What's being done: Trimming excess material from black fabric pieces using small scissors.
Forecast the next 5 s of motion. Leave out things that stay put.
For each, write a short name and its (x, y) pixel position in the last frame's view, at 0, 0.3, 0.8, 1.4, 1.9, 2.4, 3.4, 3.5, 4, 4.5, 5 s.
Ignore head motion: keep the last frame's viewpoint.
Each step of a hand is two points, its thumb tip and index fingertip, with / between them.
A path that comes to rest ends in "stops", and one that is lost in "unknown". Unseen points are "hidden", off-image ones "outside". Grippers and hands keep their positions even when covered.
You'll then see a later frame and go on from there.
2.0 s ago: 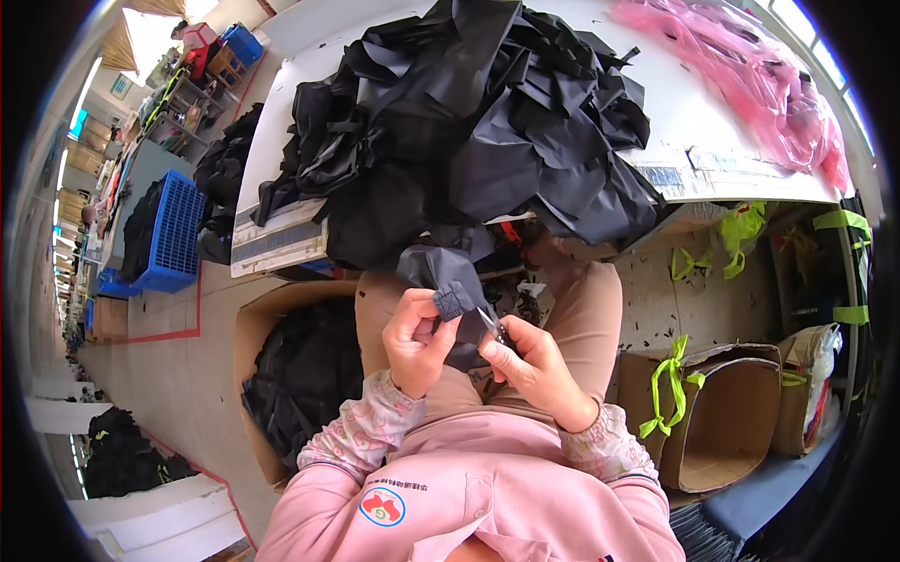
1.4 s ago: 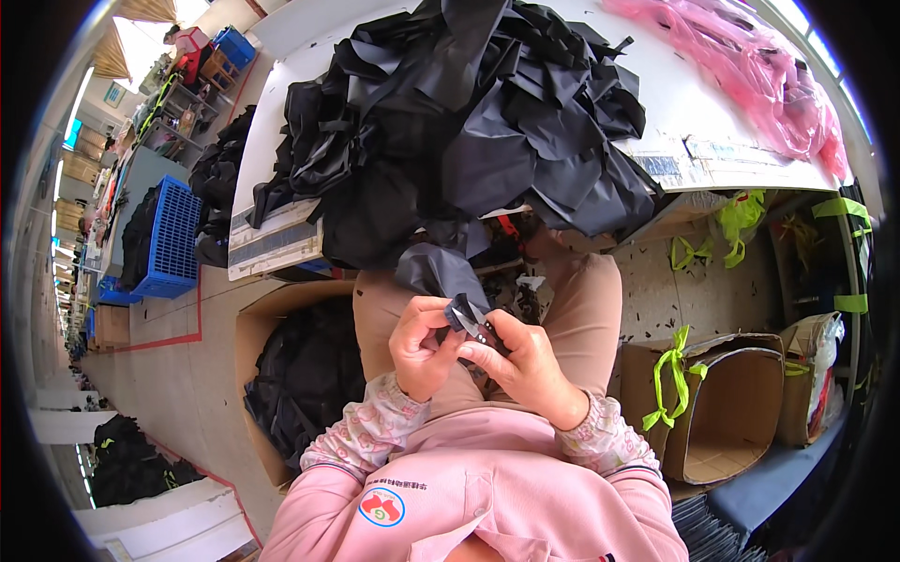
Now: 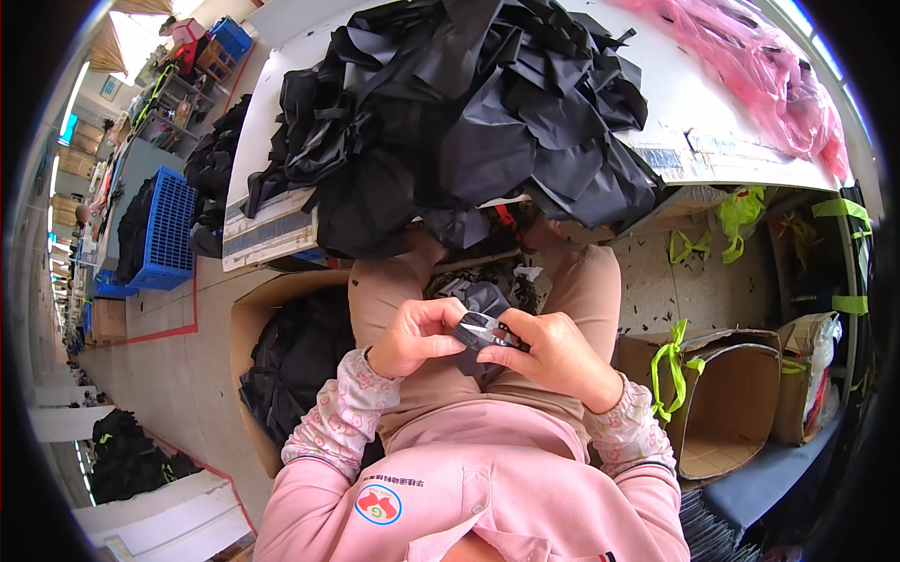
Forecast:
small metal thread snips: (495, 333) (496, 336) (504, 351) (506, 363) (498, 372) (491, 382) (508, 325) (509, 327) (505, 328) (504, 330) (521, 308)
black fabric piece: (475, 320) (478, 325) (473, 367) (462, 382) (458, 392) (458, 400) (474, 318) (475, 320) (474, 301) (475, 306) (372, 312)
left hand: (460, 349)/(469, 337) (463, 354)/(471, 344) (451, 367)/(461, 360) (447, 375)/(454, 370) (450, 387)/(457, 382) (456, 396)/(456, 392) (480, 327)/(487, 312) (482, 328)/(488, 313) (471, 329)/(479, 318) (473, 333)/(478, 320) (308, 358)/(302, 355)
right hand: (486, 360)/(513, 340) (488, 361)/(512, 344) (496, 371)/(521, 355) (503, 388)/(523, 366) (496, 395)/(506, 369) (494, 406)/(508, 379) (493, 347)/(524, 334) (497, 347)/(526, 334) (489, 350)/(517, 331) (492, 348)/(521, 336) (512, 326)/(535, 316)

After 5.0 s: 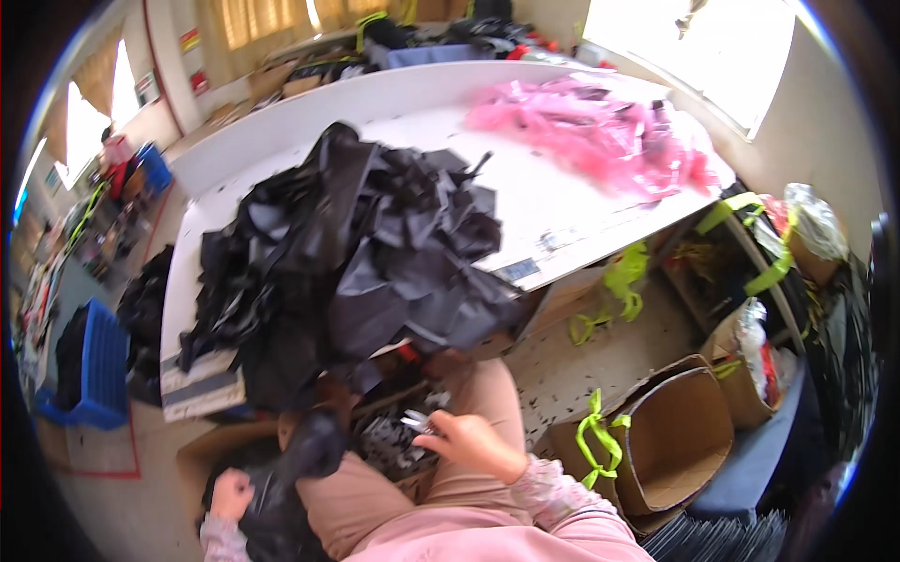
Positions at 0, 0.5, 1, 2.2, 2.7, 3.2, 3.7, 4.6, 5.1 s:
small metal thread snips: (425, 426) (424, 419) (438, 454) (465, 341) (451, 398) (424, 403) (433, 402) (469, 391) (461, 399)
black fabric piece: (371, 312) (371, 312) (371, 312) (420, 439) (400, 396) (395, 452) (391, 426) (395, 386) (384, 397)
left hand: (257, 496)/(251, 493) (256, 449)/(252, 445) (324, 297)/(310, 284) (401, 516)/(403, 508) (400, 420)/(388, 389) (366, 425)/(397, 428) (372, 425)/(401, 430) (380, 428)/(390, 412) (384, 427)/(383, 414)
right hand: (420, 442)/(439, 429) (417, 433)/(433, 423) (427, 463)/(439, 454) (436, 341)/(438, 325) (402, 408)/(409, 371) (423, 402)/(431, 404) (424, 409)/(420, 431) (441, 395)/(442, 391) (437, 403)/(441, 373)

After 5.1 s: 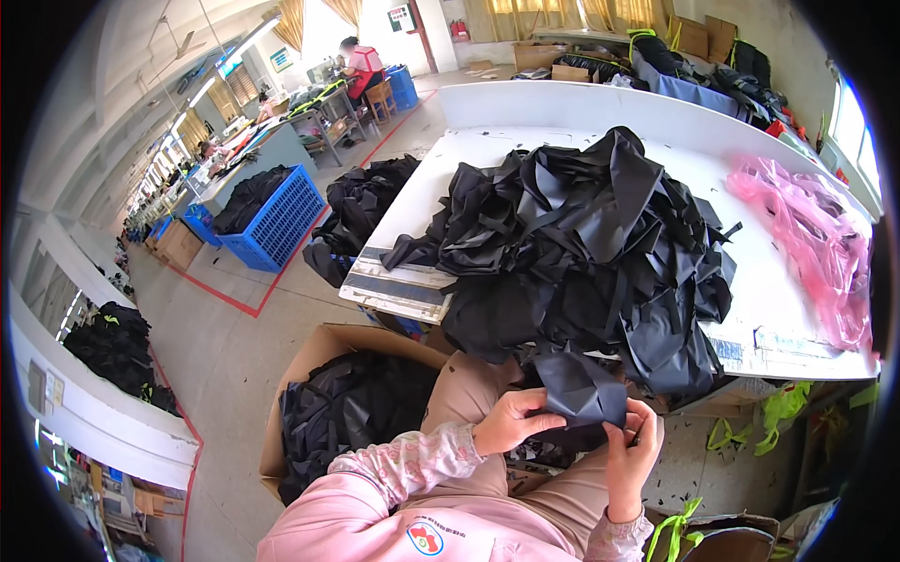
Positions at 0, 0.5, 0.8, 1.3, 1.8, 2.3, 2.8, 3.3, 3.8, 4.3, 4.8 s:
small metal thread snips: (633, 436) (633, 431) (644, 431) (651, 432) (659, 440) (635, 436) (595, 430) (589, 423) (594, 435) (590, 425) (599, 412)
black fabric piece: (578, 398) (576, 418) (573, 419) (580, 416) (573, 424) (567, 411) (551, 435) (540, 444) (546, 453) (555, 453) (561, 444)
left hand: (562, 423)/(568, 412) (548, 408)/(560, 414) (545, 409)/(558, 412) (542, 410)/(555, 410) (544, 420)/(553, 405) (551, 398)/(539, 352) (560, 421)/(575, 399) (552, 419)/(558, 406) (554, 413)/(559, 416) (544, 433)/(558, 417) (544, 431)/(556, 420)
right hand: (611, 428)/(633, 405) (622, 417)/(632, 414) (634, 417)/(635, 420) (641, 420)/(636, 432) (639, 428)/(640, 430) (614, 418)/(630, 394) (574, 420)/(584, 406) (569, 423)/(576, 419) (567, 434)/(572, 429) (565, 424)/(572, 426) (564, 419)/(570, 404)

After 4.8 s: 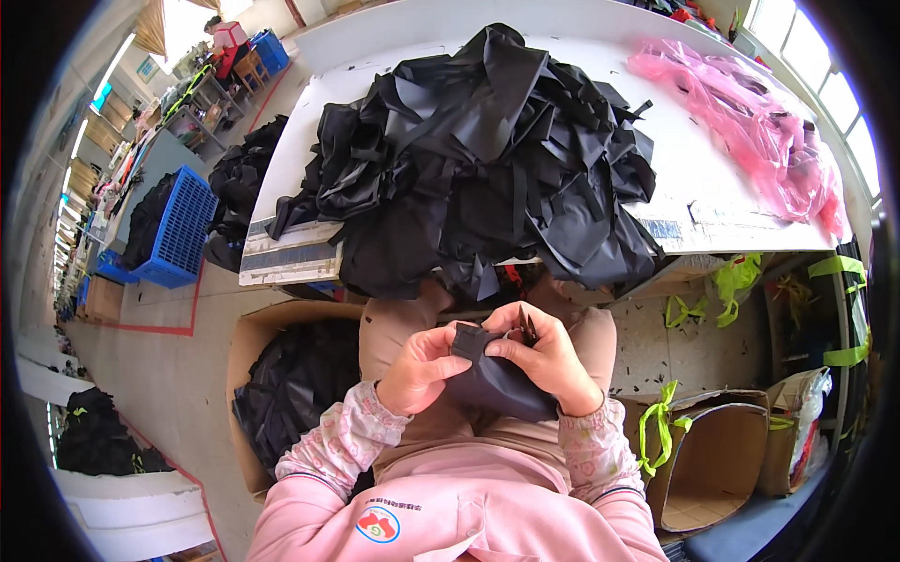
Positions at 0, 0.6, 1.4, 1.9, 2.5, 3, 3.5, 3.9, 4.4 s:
small metal thread snips: (529, 330) (494, 351) (478, 358) (479, 361) (480, 363) (498, 359) (503, 369) (498, 372) (508, 386)
black fabric piece: (495, 377) (465, 334) (466, 320) (467, 322) (465, 328) (470, 343) (478, 375) (473, 384) (461, 405)
left hand: (471, 366)/(480, 351) (452, 340)/(452, 331) (459, 356)/(457, 346) (459, 357)/(458, 348) (461, 365)/(457, 353) (460, 362)/(466, 351) (459, 375)/(467, 367) (464, 389)/(469, 381) (454, 398)/(457, 390)
right hand: (491, 347)/(491, 330) (479, 366)/(489, 360) (460, 373)/(482, 364) (462, 376)/(479, 365) (465, 376)/(481, 368) (481, 376)/(500, 370) (489, 386)/(512, 373) (490, 390)/(515, 380) (501, 409)/(522, 392)

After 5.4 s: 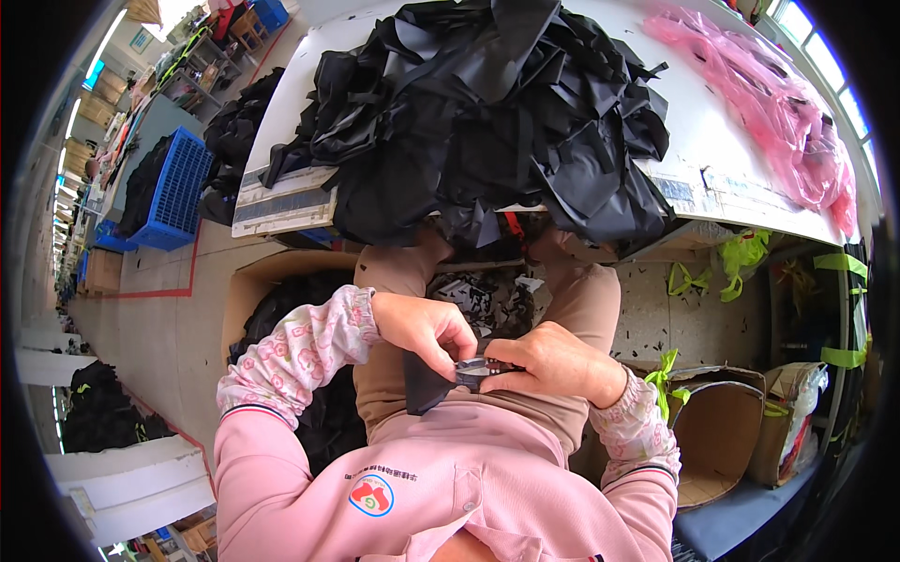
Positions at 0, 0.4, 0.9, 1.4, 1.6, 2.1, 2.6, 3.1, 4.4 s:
small metal thread snips: (488, 367) (514, 327) (500, 326) (507, 326) (507, 328) (553, 303) (536, 252) hidden (546, 219)
black fabric piece: (436, 379) (464, 339) (477, 321) (482, 334) (488, 340) (367, 289) hidden hidden hidden
black fabric piece: (499, 51) (499, 51) (499, 51) (499, 51) (499, 51) (499, 51) (499, 51) (505, 38) (501, 121)
left hand: (454, 382)/(457, 382) (471, 323)/(479, 312) (473, 313)/(482, 303) (478, 326)/(488, 315) (482, 330)/(491, 321) (297, 284)/(290, 278) (367, 414)/(353, 412) (360, 315)/(359, 324) (508, 225)/(510, 205)
right hand: (492, 386)/(499, 365) (498, 353)/(519, 334) (488, 343)/(514, 328) (496, 348)/(520, 330) (495, 349)/(520, 331) (542, 322)/(560, 310) (518, 246)/(531, 242) (515, 84)/(525, 96) (538, 243)/(576, 173)

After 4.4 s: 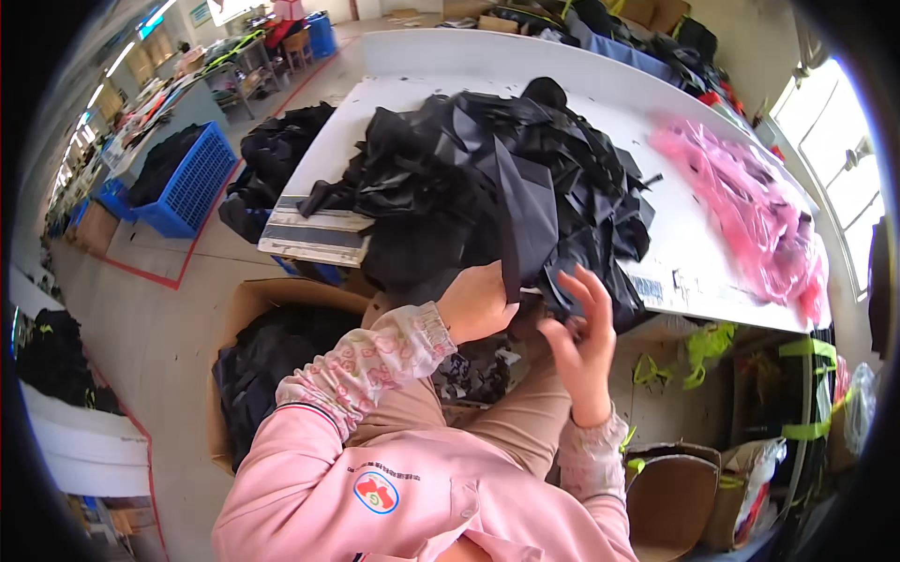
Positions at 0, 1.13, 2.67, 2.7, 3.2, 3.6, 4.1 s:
small metal thread snips: (551, 299) (662, 322) (531, 326) (529, 325) (539, 318) (540, 327) (549, 310)
black fabric piece: (525, 218) (572, 277) (483, 307) (482, 311) (485, 312) (485, 318) (485, 329)
left hand: (518, 300)/(522, 285) (534, 282)/(554, 275) (489, 308)/(495, 289) (487, 309)/(494, 291) (483, 302)/(489, 296) (489, 327)/(496, 312) (485, 343)/(496, 329)
right hand: (543, 316)/(578, 270) (638, 300)/(634, 291) (510, 320)/(524, 282) (510, 318)/(521, 282) (512, 312)/(522, 305) (511, 320)/(521, 315) (510, 319)/(514, 312)

